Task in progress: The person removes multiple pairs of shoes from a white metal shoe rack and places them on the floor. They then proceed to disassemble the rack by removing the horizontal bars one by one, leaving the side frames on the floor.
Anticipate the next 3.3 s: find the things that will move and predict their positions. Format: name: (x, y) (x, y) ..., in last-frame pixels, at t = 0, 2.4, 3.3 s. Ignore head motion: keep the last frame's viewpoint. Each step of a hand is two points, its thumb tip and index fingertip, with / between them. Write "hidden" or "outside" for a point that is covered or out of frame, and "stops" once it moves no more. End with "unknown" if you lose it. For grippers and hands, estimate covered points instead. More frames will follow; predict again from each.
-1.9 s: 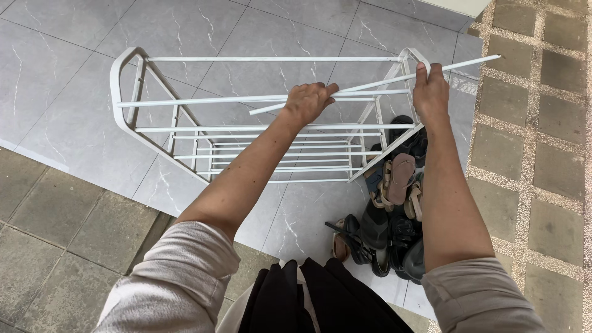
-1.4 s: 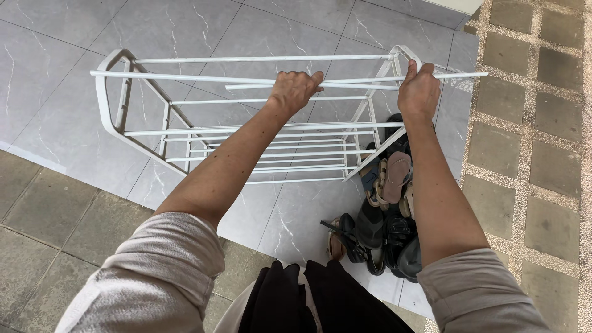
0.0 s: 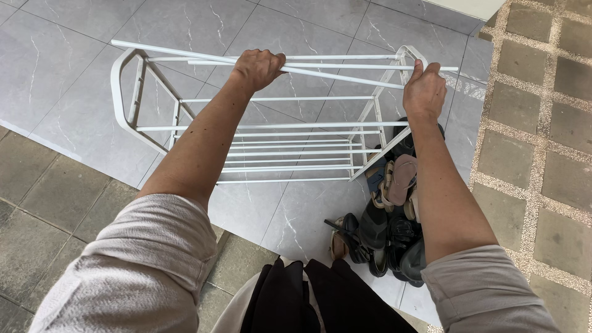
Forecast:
white metal shoe rack: (273, 125) hidden (292, 119)
white metal rod: (324, 66) (325, 64) (309, 192)
white metal rod: (259, 65) (272, 68) (272, 68)
right hand: (418, 61)/(422, 79) (308, 61)/(308, 55) (325, 196)/(329, 195)

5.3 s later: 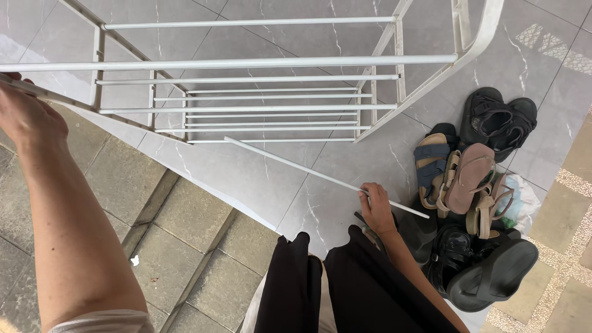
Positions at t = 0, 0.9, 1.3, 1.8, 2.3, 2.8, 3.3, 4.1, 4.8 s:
white metal shoe rack: (264, 88) hidden hidden (274, 85) (288, 102) (293, 101) (298, 97) (287, 107) (292, 98)
white metal rod: (327, 178) (393, 128) (396, 114) (388, 146) stops
white metal rod: (281, 5) (281, 5) (281, 5) (281, 5) (281, 5) (277, 21) (255, 53) outside (420, 120)
right hand: (360, 193)/(362, 190) (389, 147)/(394, 137) (390, 134)/(400, 127) outside outside (413, 44)/(436, 42) (408, 51)/(439, 56) (591, 14)/(560, 29) (410, 183)/(409, 184)

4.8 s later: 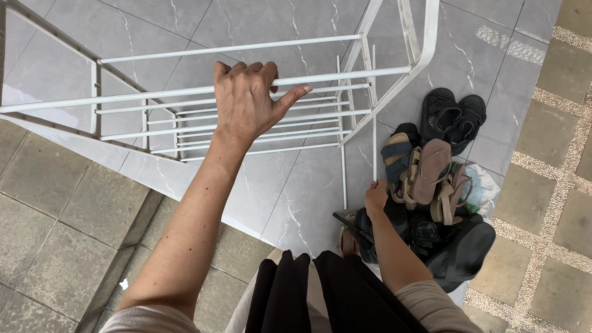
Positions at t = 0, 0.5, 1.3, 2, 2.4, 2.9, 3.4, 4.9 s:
white metal shoe rack: (236, 97) (252, 105) (239, 119) (243, 120) (237, 123) (237, 123) (226, 122) (215, 120)
white metal rod: (375, 118) (362, 122) outside stops
white metal rod: (205, 90) (205, 90) (205, 90) (252, 112) (249, 109) (262, 104) (240, 105) (232, 106)
left hand: (310, 89)/(269, 96) (316, 80)/(275, 80) outside (49, 108)/(79, 119) (40, 107)/(78, 126) (40, 109)/(86, 128) (41, 110)/(79, 126) (19, 100)/(22, 104)
right hand: (374, 180)/(375, 180) (366, 182)/(369, 176) (240, 153)/(244, 148) (86, 144)/(92, 129) (72, 133)/(99, 133) (79, 124)/(118, 128) (73, 136)/(98, 125) (254, 93)/(260, 61)

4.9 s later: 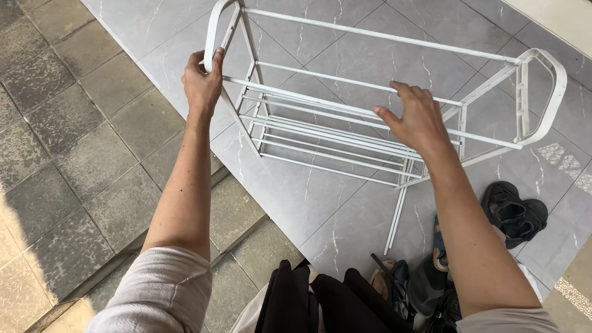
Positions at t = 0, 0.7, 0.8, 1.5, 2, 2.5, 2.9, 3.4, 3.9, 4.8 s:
white metal shoe rack: (352, 116) (350, 123) (350, 123) (358, 140) (355, 143) (358, 141) (360, 146) (359, 146) (333, 147) (316, 128)
white metal rod: (363, 112) (368, 142) (364, 145) (360, 147) (357, 170) (360, 166) (354, 172) (352, 173) (329, 190) (497, 113)
left hand: (220, 49)/(211, 54) (204, 56)/(220, 63) (203, 55)/(220, 62) (222, 46)/(212, 69) (210, 38)/(214, 73) (214, 42)/(214, 77) (218, 51)/(216, 57) (215, 50)/(216, 73) (190, 40)/(195, 66) (435, 190)/(448, 177)
right hand: (383, 110)/(397, 89) (320, 126)/(332, 138) (321, 127)/(336, 142) (290, 127)/(293, 108) (266, 116)/(274, 123) (253, 103)/(261, 110) (240, 98)/(251, 112) (249, 106)/(257, 122) (312, 184)/(319, 188) (459, 165)/(485, 144)

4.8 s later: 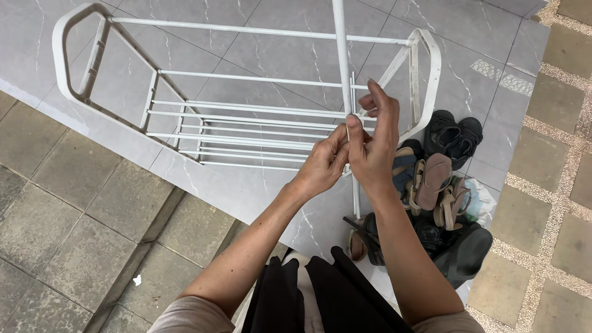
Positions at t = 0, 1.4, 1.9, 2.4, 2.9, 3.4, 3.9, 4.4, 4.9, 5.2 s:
white metal shoe rack: (254, 116) (254, 116) (256, 119) (267, 122) (280, 125) (307, 139) (304, 142) (302, 140) (292, 142) (292, 145)
white metal rod: (343, 60) (386, 115) (371, 111) (278, 135) stops
white metal rod: (259, 31) (259, 31) (259, 31) (259, 31) (259, 31) (259, 31) (291, 74) (285, 76) (294, 82) (289, 80)
left hand: (352, 143)/(361, 128) (246, 115)/(233, 80) (111, 114)/(54, 99) unknown
right hand: (351, 116)/(369, 89) (371, 175)/(377, 161) (364, 161)/(372, 148) (380, 141)/(382, 138) (467, 80)/(449, 76) (449, 68)/(474, 48) (163, 89)/(168, 83) (165, 85)/(154, 89) (160, 93)/(166, 96) (172, 87)/(167, 87)

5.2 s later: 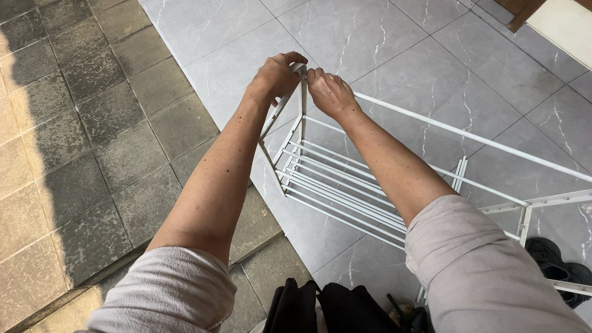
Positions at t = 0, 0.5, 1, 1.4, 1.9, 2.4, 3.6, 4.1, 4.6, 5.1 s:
white metal shoe rack: (393, 185) (390, 183) (385, 190) (392, 196) (373, 187) (375, 188) (384, 199) (452, 228) stops
white metal rod: (453, 129) (454, 135) (452, 149) (441, 145) (411, 130) (397, 123) hidden hidden (497, 125) outside
left hand: (293, 77)/(306, 63) (294, 77)/(302, 64) (282, 73)/(288, 61) (290, 77)/(296, 60) (376, 138)/(383, 120) (536, 184)/(542, 171) outside unknown
right hand: (321, 83)/(317, 80) (304, 86)/(308, 92) (313, 104)/(311, 100) (322, 112)/(315, 104) (484, 151)/(503, 135) (585, 210)/(591, 204) (555, 212)/(572, 208) (462, 209)/(481, 187) (468, 190)/(459, 184) (591, 253)/outside

